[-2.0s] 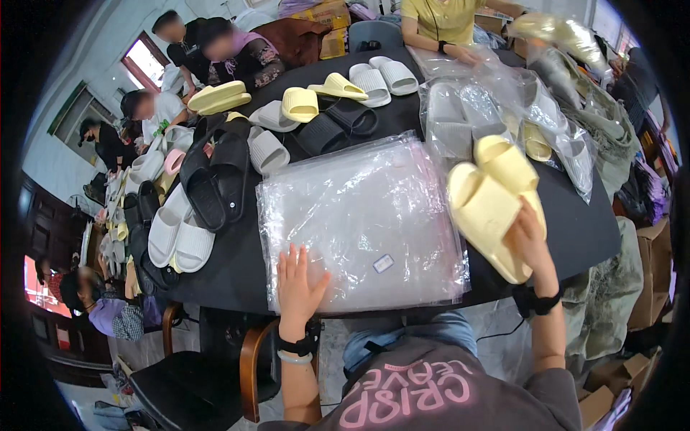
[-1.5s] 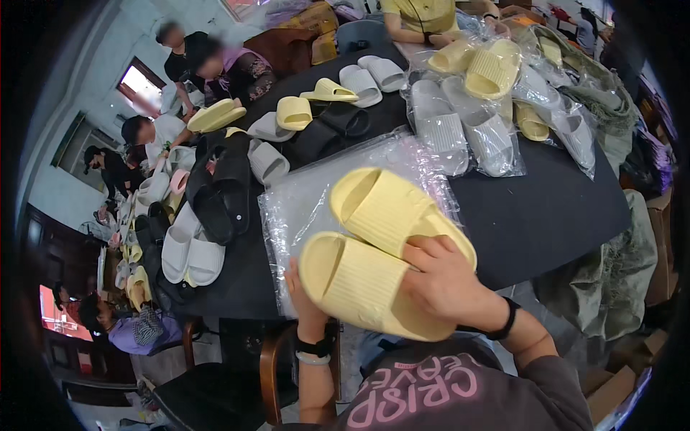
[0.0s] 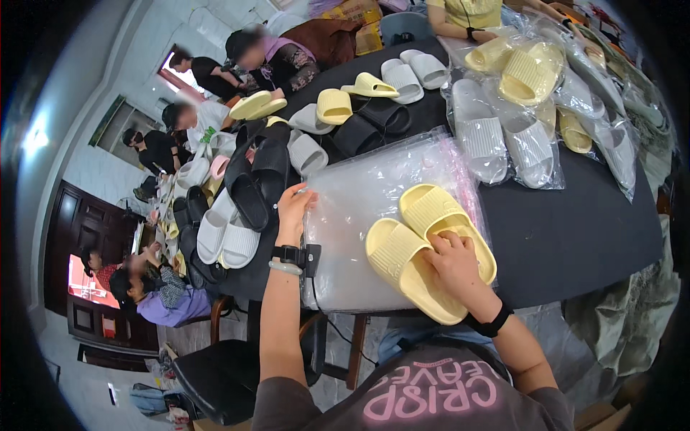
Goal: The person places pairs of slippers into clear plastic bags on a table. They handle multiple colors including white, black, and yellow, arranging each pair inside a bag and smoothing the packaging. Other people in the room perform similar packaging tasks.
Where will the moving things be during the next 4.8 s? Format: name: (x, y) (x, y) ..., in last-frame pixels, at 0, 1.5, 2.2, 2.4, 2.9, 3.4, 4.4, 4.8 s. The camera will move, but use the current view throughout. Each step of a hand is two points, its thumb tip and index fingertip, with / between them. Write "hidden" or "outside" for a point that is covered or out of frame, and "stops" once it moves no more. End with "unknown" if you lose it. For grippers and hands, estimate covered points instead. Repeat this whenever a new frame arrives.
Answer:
pair of yellow slippers: (429, 248) (396, 215) (407, 218) (402, 217) (253, 211) (217, 196) stops
left hand: (308, 189)/(306, 185) (382, 276)/(370, 251) (420, 239)/(412, 211) (407, 230)/(397, 212) (253, 212)/(254, 209) (264, 212)/(246, 196) (393, 411)/(414, 407) (391, 405)/(400, 406)
right hand: (430, 263)/(424, 254) (409, 231)/(399, 211) (456, 262)/(461, 229) (458, 262)/(460, 230) (454, 267)/(457, 235) (459, 264)/(461, 235) (468, 247)/(465, 224) (473, 234)/(469, 213)

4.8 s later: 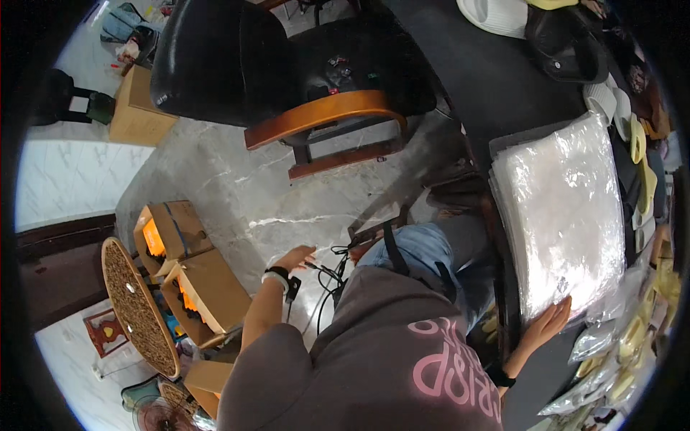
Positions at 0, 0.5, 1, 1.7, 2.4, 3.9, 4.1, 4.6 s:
bundled black cable: (331, 275) (344, 262) (309, 237) (325, 234) (308, 241) hidden hidden hidden
pair of black slippers: hidden hidden hidden hidden hidden (648, 286) (648, 286) (627, 240)
clear plastic bag: hidden hidden hidden hidden hidden (645, 280) (645, 280) (625, 238)
left hand: (316, 248)/(316, 253) (348, 255)/(347, 264) (313, 247)/(314, 246) (323, 253)/(330, 234) (306, 243)/(306, 247) (534, 241)/(559, 220) (530, 236)/(557, 216) (571, 171)/(571, 191)
right hand: (555, 306)/(569, 297) (560, 310)/(572, 301) (560, 308)/(571, 299) (556, 307)/(569, 298) (553, 307)/(567, 297) (531, 302)/(553, 294) (583, 335)/(607, 318) (636, 280)/(632, 280)

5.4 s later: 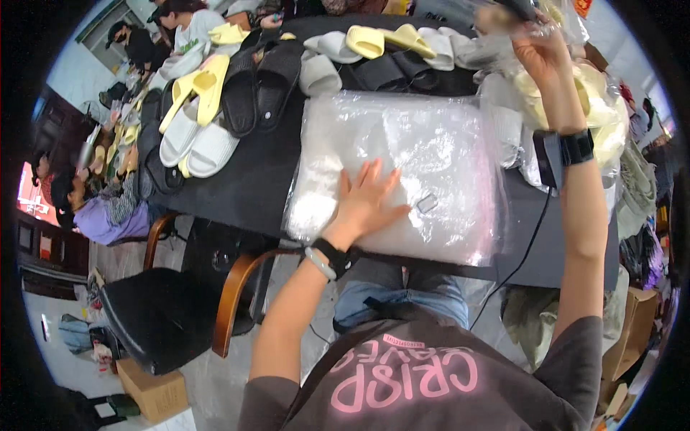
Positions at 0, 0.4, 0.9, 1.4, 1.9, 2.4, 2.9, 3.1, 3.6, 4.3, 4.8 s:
pair of black slippers: (520, 13) (420, 174) (404, 188) (421, 191) (409, 195) (407, 199) (391, 175) (387, 181) (391, 177) (460, 188) (570, 201)
clear plastic bag: (528, 22) (434, 175) (425, 187) (443, 185) (426, 187) (448, 185) (462, 158) (452, 159) (425, 155) (438, 168) (450, 164)
left hand: (406, 209)/(395, 169) (400, 224)/(394, 181) (352, 208)/(347, 178) (341, 207)/(328, 177) (326, 207)/(328, 179) (336, 189)/(330, 184) (306, 162)/(300, 152) (301, 177)/(288, 154) (334, 182)/(328, 161) (345, 189)/(329, 165) (359, 204)/(340, 168)
right hand: (549, 20)/(539, 19) (483, 177)/(473, 172) (468, 212)/(475, 185) (491, 142)/(473, 100) (536, 169)/(521, 157) (520, 199)/(496, 184) (525, 174)/(515, 143) (522, 175)/(485, 158) (407, 204)/(389, 188) (477, 206)/(472, 197) (572, 250)/(570, 246)

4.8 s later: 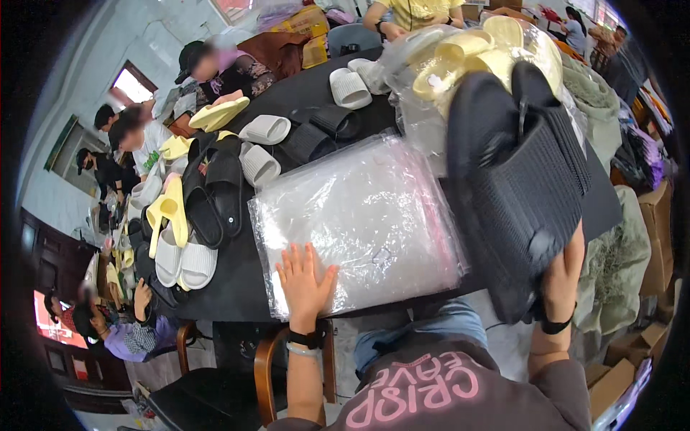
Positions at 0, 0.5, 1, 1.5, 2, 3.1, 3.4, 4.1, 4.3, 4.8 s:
pair of black slippers: (517, 183) (383, 235) (376, 238) (374, 234) (375, 235) (234, 154) (247, 148) stops
clear plastic bag: (364, 232) (364, 232) (342, 234) (348, 231) stops
left hand: (333, 269)/(305, 245) (329, 269)/(305, 245) (278, 233)/(267, 207) (295, 220)/(282, 200) (379, 253)/(379, 223) (239, 190)/(220, 163) (280, 225)/(267, 194) (271, 266)/(255, 252) (272, 259)/(272, 246) (289, 273)/(262, 254)
right hand: (535, 235)/(532, 231) (382, 254)/(376, 236) (405, 276)/(396, 247) (403, 272)/(393, 247) (437, 246)/(438, 219) (425, 263)/(422, 237) (425, 264)/(423, 239) (456, 229)/(460, 202) (461, 207)/(458, 193) (444, 209)/(450, 184)

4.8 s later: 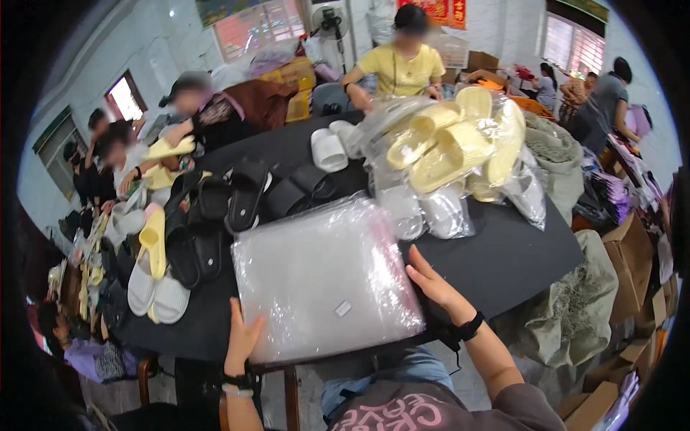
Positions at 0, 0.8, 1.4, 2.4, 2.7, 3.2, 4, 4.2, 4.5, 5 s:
pair of yellow slippers: (440, 148) (437, 144) (317, 270) (318, 291) (318, 293) (318, 293) (318, 293) (318, 293) (316, 294) (331, 284)
clear plastic bag: (440, 148) (438, 144) (317, 266) (320, 287) stops
left hand: (260, 320)/(234, 299) (320, 325)/(303, 301) (322, 332)/(310, 311) (261, 338)/(249, 320) (241, 339)/(229, 321) (281, 323)/(265, 304) (281, 318)/(266, 300) (280, 316)/(265, 298) (286, 320)/(267, 301) (290, 317)/(268, 301)
right hand: (407, 267)/(413, 245) (458, 166)/(466, 148) (364, 213)/(341, 199) (386, 294)/(385, 269) (383, 292)/(380, 279) (361, 263)/(354, 271) (367, 239)/(355, 237) (367, 275)/(363, 276) (336, 306)/(327, 298) (348, 293)/(339, 284)

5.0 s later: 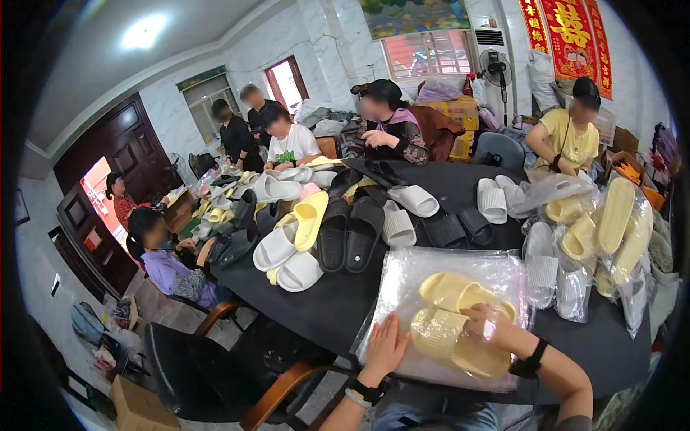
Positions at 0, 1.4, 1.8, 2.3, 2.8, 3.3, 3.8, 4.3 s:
pair of yellow slippers: (464, 321) (428, 342) (485, 339) (490, 311) (456, 316) (458, 318) (418, 310) (327, 249)
left hand: (411, 334)/(398, 313) (397, 340)/(390, 312) (404, 333)/(390, 310) (407, 333)/(391, 311) (401, 333)/(391, 311) (460, 340)/(460, 314) (414, 321)/(413, 304) (325, 259)/(320, 247)
right hand: (471, 335)/(467, 324) (433, 372)/(433, 363) (483, 354)/(485, 350) (491, 337)/(492, 327) (481, 344)/(488, 322) (491, 355)/(494, 335) (486, 358)/(484, 343) (487, 358)/(485, 343)

